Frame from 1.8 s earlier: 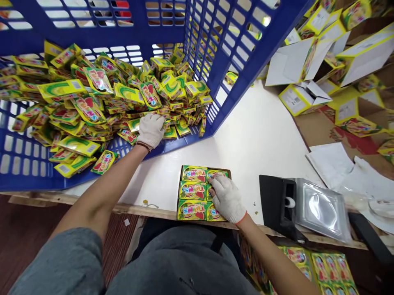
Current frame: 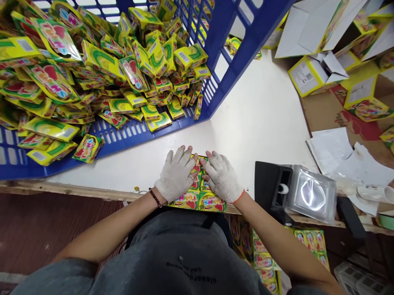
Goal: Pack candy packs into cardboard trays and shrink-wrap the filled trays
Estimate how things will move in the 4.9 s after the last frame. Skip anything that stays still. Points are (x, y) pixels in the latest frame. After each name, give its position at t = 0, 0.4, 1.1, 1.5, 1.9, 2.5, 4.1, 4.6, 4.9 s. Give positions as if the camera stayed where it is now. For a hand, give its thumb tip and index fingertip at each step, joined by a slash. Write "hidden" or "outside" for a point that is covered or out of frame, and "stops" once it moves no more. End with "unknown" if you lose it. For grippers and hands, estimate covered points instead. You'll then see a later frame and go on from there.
cardboard tray filled with candy packs: (198, 185) (198, 187) (198, 188) (198, 187) (197, 187) (198, 187) (198, 173) stops
yellow-green candy pack: (207, 165) (207, 165) (210, 168) (210, 168) (210, 168) (210, 168) (216, 161) stops
left hand: (195, 173)/(197, 157) (195, 175)/(195, 158) (195, 175)/(194, 158) (194, 175)/(194, 158) (195, 176)/(194, 158) (195, 176)/(194, 158) (205, 203)/(207, 187) (206, 206)/(209, 186) (205, 207)/(209, 186)
right hand: (204, 174)/(200, 161) (203, 174)/(202, 169) (211, 168)/(211, 167) (210, 165)/(213, 167) (212, 167)/(214, 168) (212, 164)/(210, 168) unknown

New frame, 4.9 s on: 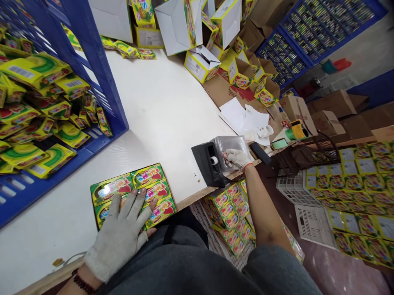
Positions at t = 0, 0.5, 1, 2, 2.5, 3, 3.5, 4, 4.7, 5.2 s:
cardboard tray filled with candy packs: (133, 200) (133, 202) (118, 224) (140, 205) (138, 207) (139, 206) (139, 207) (141, 206) (142, 204) (149, 182)
clear plastic tray cover: hidden (232, 154) (131, 191) (142, 205) (140, 210) (143, 211) (143, 211) (143, 211) (142, 208) (147, 188)
left hand: (157, 228)/(153, 204) (151, 227)/(153, 202) (110, 196)/(109, 164) (164, 181)/(166, 170) (171, 191)/(166, 172) (171, 188)/(167, 169) (172, 188)/(167, 169) (169, 183)/(167, 174) (154, 201)/(150, 178) (140, 203)/(139, 191)

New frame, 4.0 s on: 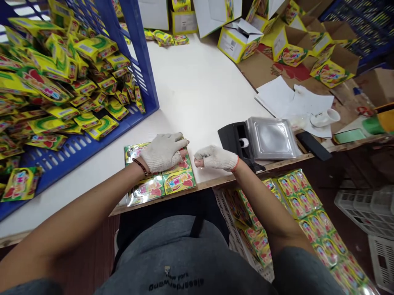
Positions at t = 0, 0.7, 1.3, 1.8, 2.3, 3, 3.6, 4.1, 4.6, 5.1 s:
cardboard tray filled with candy packs: (160, 170) (162, 170) (169, 150) (168, 144) (167, 144) (168, 147) (169, 148) (169, 147) (178, 152) (180, 149)
clear plastic tray cover: (160, 170) (161, 170) (169, 150) (168, 144) (167, 144) (167, 147) (168, 148) (169, 148) (177, 152) (180, 149)
left hand: (188, 153)/(187, 147) (172, 168)/(170, 147) (158, 165)/(159, 156) (166, 173)/(166, 176) (166, 172)/(165, 177) (166, 177)/(168, 178) (168, 177)/(172, 175) (171, 168)/(167, 166) (166, 186)/(162, 171) (167, 178)/(164, 181)
right hand: (194, 164)/(205, 166) (189, 181)/(183, 166) (183, 171)/(170, 163) (266, 156)/(261, 157) (268, 176)/(268, 183) (246, 182)/(250, 189) (176, 174)/(181, 180) (188, 159)/(191, 170) (185, 172)/(181, 151) (190, 177)/(180, 178)

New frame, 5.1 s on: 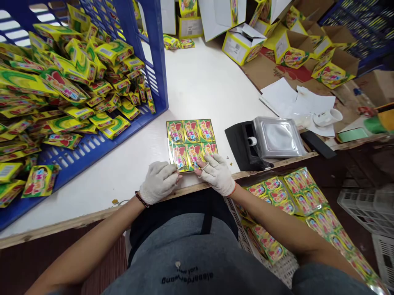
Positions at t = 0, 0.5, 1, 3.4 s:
cardboard tray filled with candy packs: (192, 146) (190, 140) (192, 131) (251, 159)
clear plastic tray cover: (192, 146) (190, 140) (192, 131) (253, 160)
left hand: (182, 174)/(179, 176) (189, 164)/(188, 169) (195, 156)/(193, 162) (239, 182)/(241, 146)
right hand: (201, 173)/(193, 173) (276, 155)/(270, 155) (271, 172)/(274, 180) (297, 195)/(282, 182)

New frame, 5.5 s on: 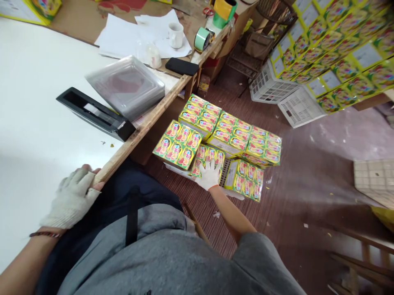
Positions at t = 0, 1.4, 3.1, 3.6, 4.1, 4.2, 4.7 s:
cardboard tray filled with candy packs: (208, 162) (213, 170) (213, 170) (213, 170) hidden hidden hidden
clear plastic tray cover: (208, 162) (213, 170) (213, 170) (213, 170) hidden hidden hidden
left hand: (101, 181)/(99, 179) (107, 180)/(98, 166) (101, 196)/(102, 183) unknown
right hand: (193, 177)/(198, 162) (251, 174)/(259, 173) (207, 185)/(203, 175) (153, 110)/(153, 108) (12, 103)/(16, 103) (19, 98)/(16, 92) (3, 36)/(3, 13)

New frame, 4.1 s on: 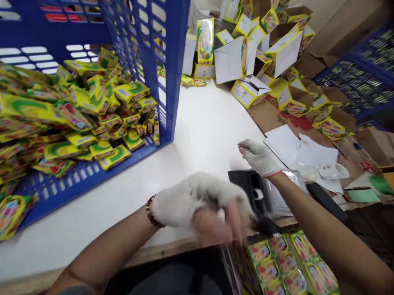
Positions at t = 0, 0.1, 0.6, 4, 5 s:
empty yellow cardboard tray: (249, 91) (249, 91) (248, 88) (178, 207) (167, 202)
left hand: (225, 192)/(222, 190) (221, 169)/(220, 171) (217, 161)/(217, 163) outside/(152, 259) (171, 239)/(174, 213)
right hand: (240, 149)/(237, 145) (232, 138)/(231, 132) (239, 97)/(249, 90) (201, 191)/(195, 176) (177, 185)/(174, 174)

